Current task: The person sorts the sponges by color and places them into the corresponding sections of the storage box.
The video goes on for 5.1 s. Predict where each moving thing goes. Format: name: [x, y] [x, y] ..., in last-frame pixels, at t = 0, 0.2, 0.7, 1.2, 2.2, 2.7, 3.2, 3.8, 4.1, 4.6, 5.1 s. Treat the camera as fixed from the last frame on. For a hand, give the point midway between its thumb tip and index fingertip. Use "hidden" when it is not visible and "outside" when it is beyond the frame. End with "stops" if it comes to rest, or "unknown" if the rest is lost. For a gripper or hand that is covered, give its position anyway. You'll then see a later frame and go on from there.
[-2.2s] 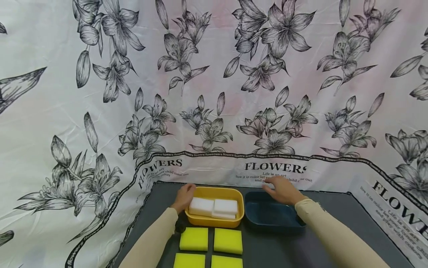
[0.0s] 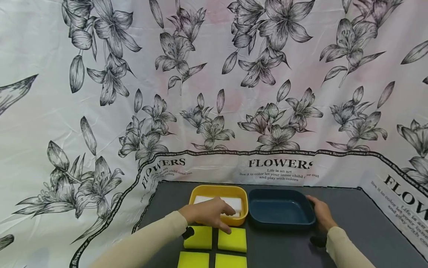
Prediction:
yellow sponge: [233, 240] [233, 240] [233, 240] [233, 239] [234, 239] [236, 239] [243, 223] [257, 209] [265, 205] [268, 202] [275, 202]
left hand: [237, 223] [236, 231] [231, 241] [228, 241] [228, 241] [230, 238] [238, 223] [252, 208] [258, 204] [261, 203] [269, 203]

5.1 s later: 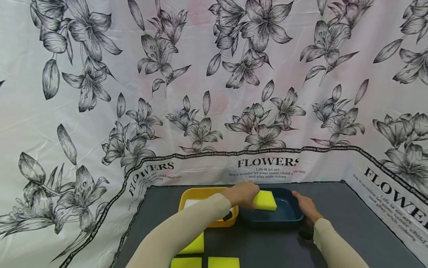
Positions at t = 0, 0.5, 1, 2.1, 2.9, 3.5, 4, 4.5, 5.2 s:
yellow sponge: [264, 200] [267, 201] [272, 201] [279, 208] stops
left hand: [259, 202] [263, 202] [267, 203] [274, 210] [274, 208] [271, 198] [262, 203] [251, 208] [231, 227]

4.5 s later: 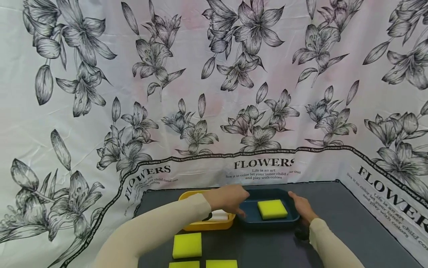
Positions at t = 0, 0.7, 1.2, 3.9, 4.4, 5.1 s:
yellow sponge: [221, 264] [221, 264] [221, 264] [227, 261] [234, 239] [243, 216]
left hand: [248, 209] [228, 229] [223, 248] [220, 263] [225, 241] [237, 219]

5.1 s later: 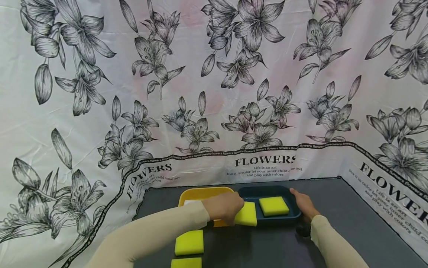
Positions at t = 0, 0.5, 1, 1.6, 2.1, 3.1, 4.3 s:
yellow sponge: [245, 214] [251, 207] [260, 201] [275, 198] [277, 199] stops
left hand: [239, 217] [246, 210] [256, 205] [270, 201] [273, 203] [275, 203] [262, 203]

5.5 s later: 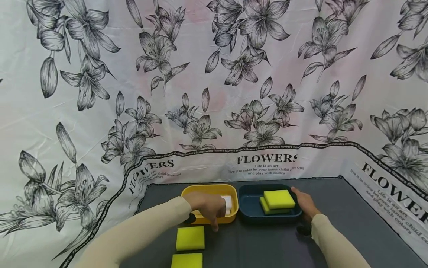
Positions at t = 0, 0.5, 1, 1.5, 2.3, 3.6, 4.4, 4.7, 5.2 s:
yellow sponge: [191, 238] [191, 238] [191, 238] [187, 239] [191, 237] [237, 199] [252, 199] stops
left hand: [222, 224] [198, 234] [187, 233] [185, 240] [188, 237] [233, 202] [246, 198] [249, 199] [251, 199]

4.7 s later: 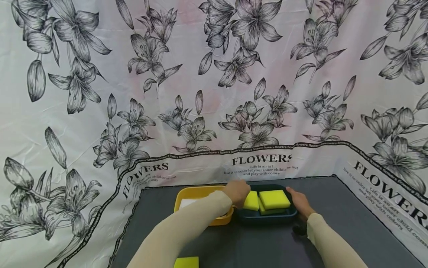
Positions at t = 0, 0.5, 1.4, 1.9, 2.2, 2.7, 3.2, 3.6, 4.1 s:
yellow sponge: [249, 200] [250, 201] [255, 207] stops
left hand: [244, 200] [246, 200] [252, 205] [251, 207] [252, 207] [252, 207] [248, 206] [248, 207] [240, 210]

